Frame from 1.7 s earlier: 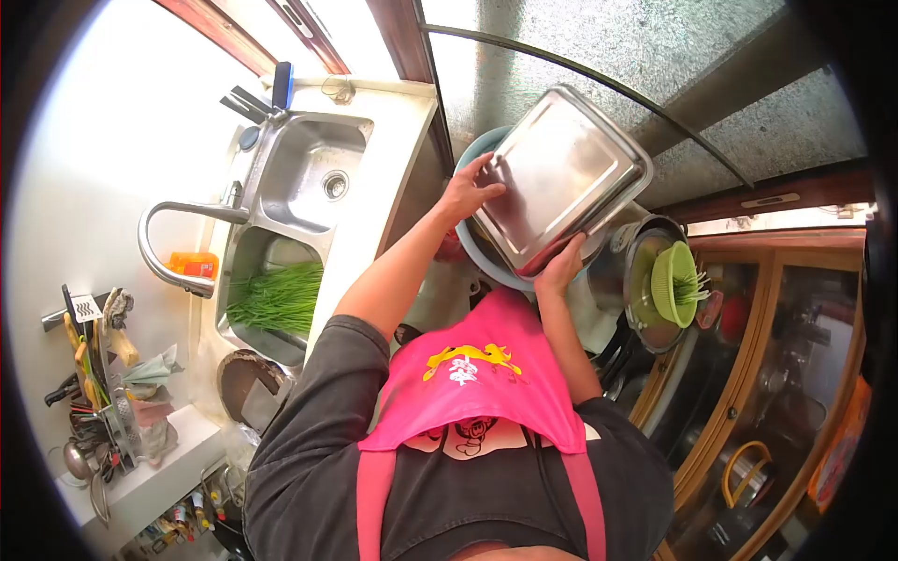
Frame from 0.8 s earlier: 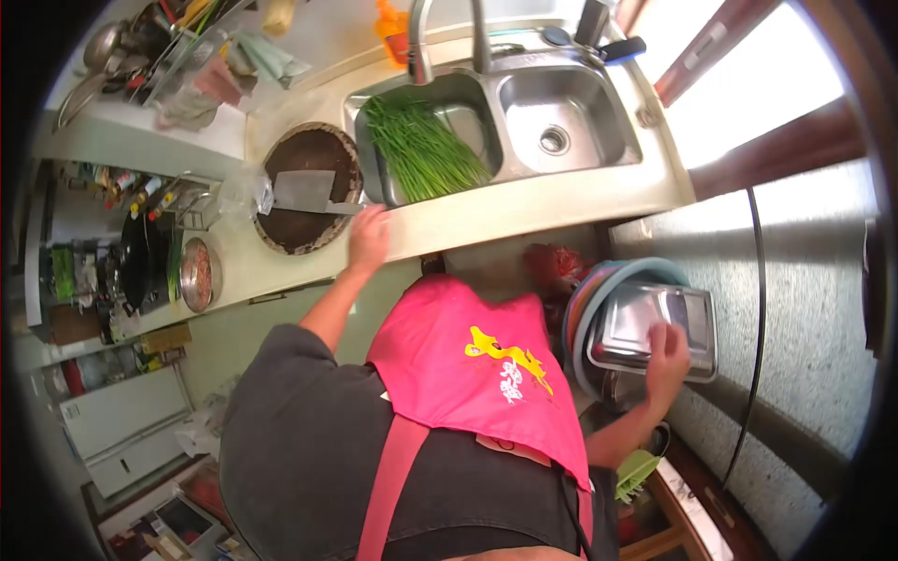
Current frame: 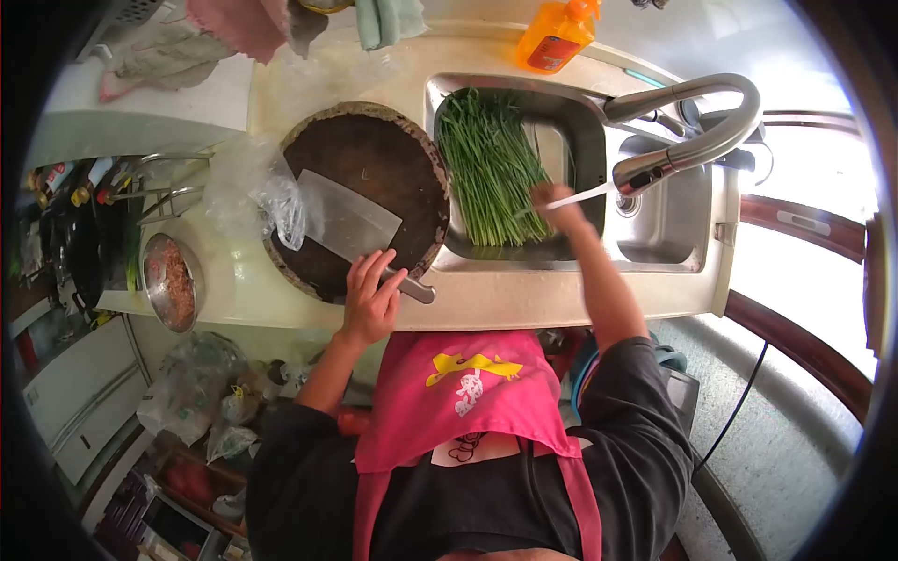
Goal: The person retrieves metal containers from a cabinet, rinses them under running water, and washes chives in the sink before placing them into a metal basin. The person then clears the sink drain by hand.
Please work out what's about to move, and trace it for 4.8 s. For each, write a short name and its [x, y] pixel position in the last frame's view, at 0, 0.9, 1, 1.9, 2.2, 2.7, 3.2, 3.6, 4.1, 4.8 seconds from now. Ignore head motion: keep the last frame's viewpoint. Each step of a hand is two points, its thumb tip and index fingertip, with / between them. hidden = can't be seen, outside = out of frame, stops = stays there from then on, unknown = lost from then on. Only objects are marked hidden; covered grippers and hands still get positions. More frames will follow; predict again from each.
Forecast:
left hand: [395, 291]/[407, 271] [479, 188]/[472, 183] [480, 181]/[475, 178] [470, 173]/[465, 167] [326, 60]/[323, 47] [504, 218]/[487, 203] [511, 195]/[507, 193] [484, 211]/[466, 206] [500, 207]/[494, 201] [488, 204]/[479, 203]
right hand: [534, 198]/[535, 193] [505, 196]/[511, 191] [506, 198]/[512, 191] [507, 222]/[509, 209] [527, 227]/[534, 208] [509, 212]/[524, 193] [520, 198]/[519, 193] [504, 220]/[517, 208] [527, 216]/[520, 201] [526, 214]/[534, 188]

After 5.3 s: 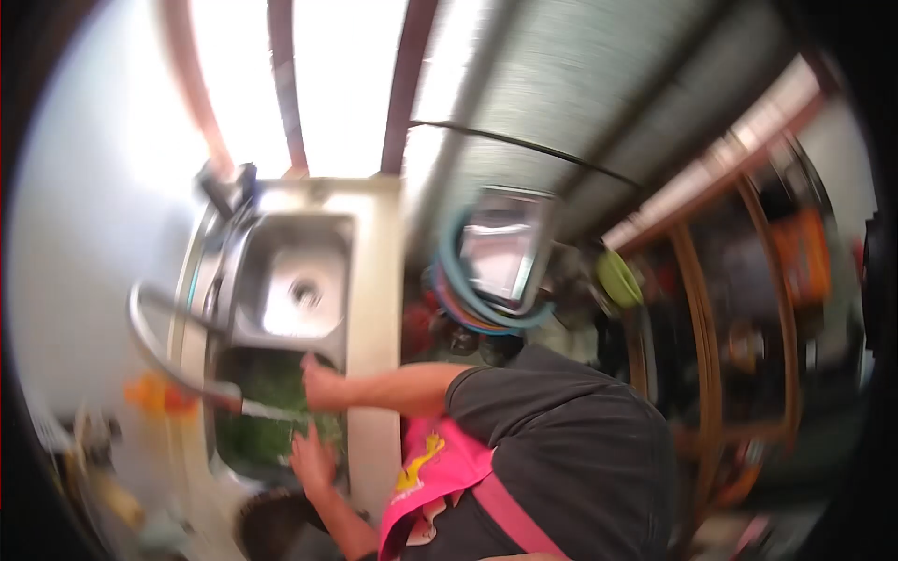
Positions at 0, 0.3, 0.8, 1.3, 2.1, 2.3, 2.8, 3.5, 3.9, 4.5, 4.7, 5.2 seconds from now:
round steel basin: hidden [828, 199] [814, 179] [839, 180] [341, 383] [281, 424] [292, 429] [322, 280] [390, 247] [379, 254] stops
left hand: [318, 436]/[317, 432] [331, 475]/[320, 461] [345, 438]/[318, 430] [348, 421]/[329, 419] [334, 494]/[327, 488] [285, 490]/[284, 482] [265, 480]/[266, 482] [329, 358]/[313, 353] [330, 385]/[318, 380] outside outside outside
right hand: [315, 420]/[313, 413] [344, 398]/[337, 387] [811, 163]/[818, 162] [833, 170]/[837, 170] [416, 389]/[409, 387] [353, 424]/[350, 424] [299, 400]/[289, 396] [313, 236]/[304, 211] [410, 212]/[393, 201] [343, 262]/[330, 251] [338, 401]/[323, 396] [351, 542]/[327, 548]

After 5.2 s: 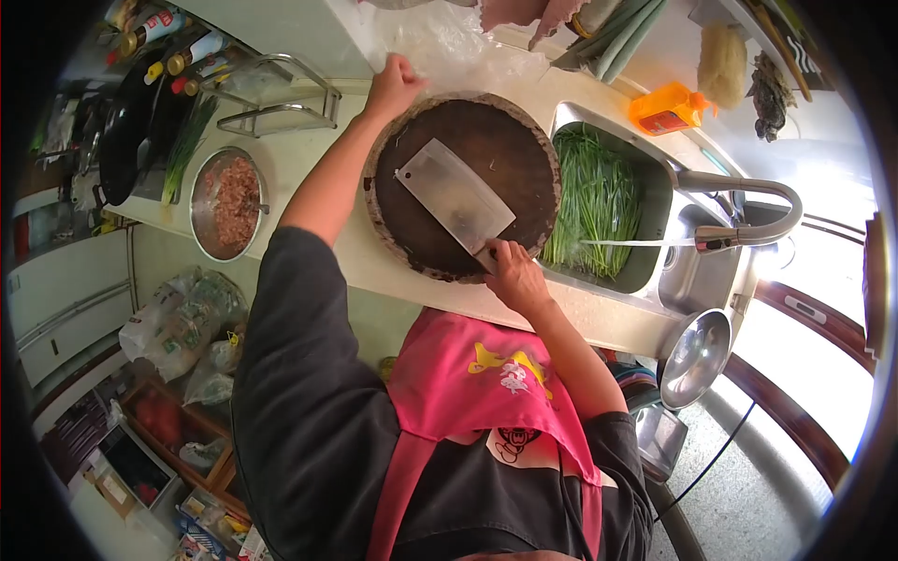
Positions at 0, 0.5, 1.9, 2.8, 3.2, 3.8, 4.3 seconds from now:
steel cleaver: [456, 196] [534, 191] [487, 166] stops
left hand: [423, 78]/[412, 75] [407, 149]/[407, 140] [556, 232]/[552, 225] [565, 227]/[545, 224] [582, 229]/[571, 226] [570, 227]/[552, 225] [575, 227]/[567, 221]
right hand: [495, 275]/[495, 244] [560, 275]/[561, 248] [573, 242]/[573, 240] [580, 240]/[587, 238] [592, 242]/[587, 233] [570, 244]/[576, 236] [608, 248]/[612, 231]

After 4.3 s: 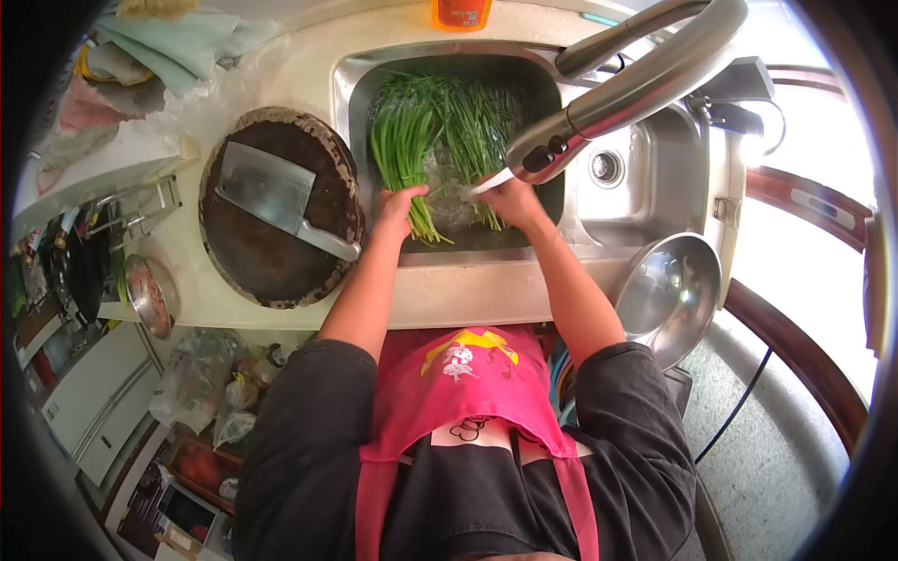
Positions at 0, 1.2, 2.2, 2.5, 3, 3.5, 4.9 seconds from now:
bunch of green chives: [428, 147] [437, 230] [680, 261] [698, 268] [467, 140] [458, 166] [446, 141]
left hand: [427, 187]/[420, 183] [438, 252]/[465, 253] [469, 211]/[447, 204] [491, 196]/[473, 189] [457, 175]/[440, 182] [444, 184]/[442, 178] [438, 179]/[428, 178]
right hand: [476, 199]/[483, 172] [471, 301]/[476, 257] [668, 362]/[683, 344] [634, 334]/[631, 325] [482, 187]/[494, 177] [476, 202]/[471, 189] [470, 185]/[480, 166]

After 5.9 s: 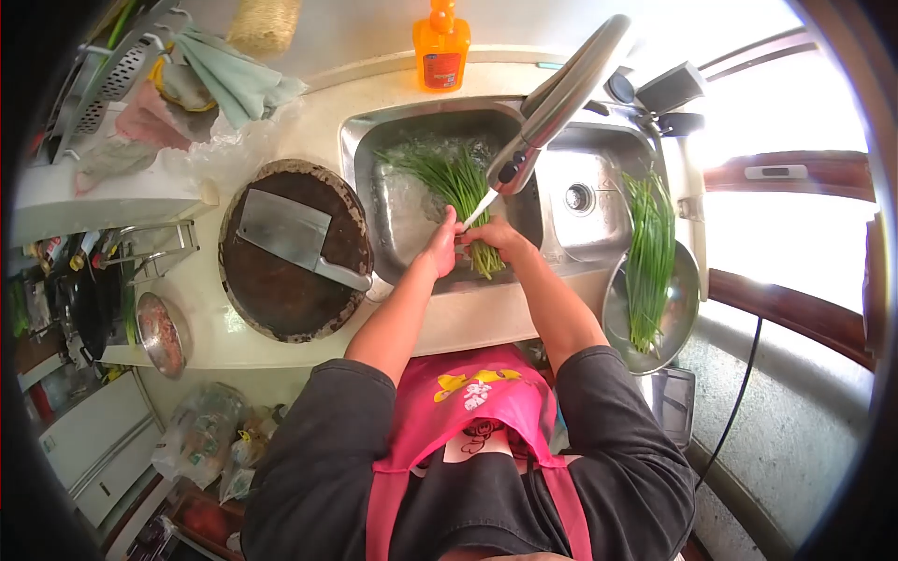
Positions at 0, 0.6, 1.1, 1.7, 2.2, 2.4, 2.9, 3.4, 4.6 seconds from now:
bunch of green chives: [460, 196] [534, 231] [636, 234] [630, 243] stops
round steel basin: [652, 306] [652, 306] [652, 306] [652, 306] [652, 306] [652, 306] [651, 307] [647, 304] [666, 350]
round dark sink stopper: hidden hidden hidden hidden [452, 195] [441, 202] [383, 86] stops
left hand: [448, 206]/[475, 225] [523, 236]/[541, 253] [657, 281]/[648, 271] [442, 208]/[444, 203] [453, 205]/[434, 191] [436, 198]/[421, 192] [386, 108]/[373, 89] [441, 217]/[436, 216] [489, 296]/[481, 278]
right hand: [463, 237]/[464, 234] [562, 293]/[563, 284] [648, 343]/[674, 305] [627, 304]/[647, 273] [587, 113]/[604, 102] [587, 113]/[597, 106] [691, 271]/[699, 259] [710, 315]/[718, 309] [500, 281]/[497, 263]

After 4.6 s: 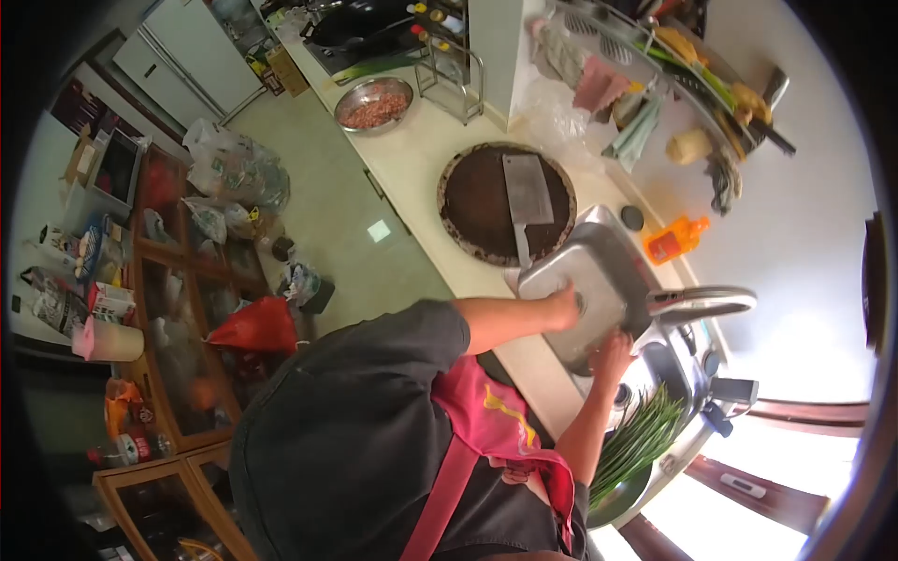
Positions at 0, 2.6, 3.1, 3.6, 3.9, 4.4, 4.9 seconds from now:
left hand: [575, 345]/[578, 335] [496, 278]/[522, 275] [532, 297]/[558, 293] [539, 311]/[563, 301] [537, 327]/[556, 314] [569, 323]/[587, 326] [553, 294]/[566, 291]
right hand: [600, 337]/[607, 330] [546, 323]/[558, 319] [507, 432]/[520, 434] [542, 471]/[551, 470] [569, 467]/[574, 465] [567, 503]/[574, 501] [572, 472]/[578, 470]

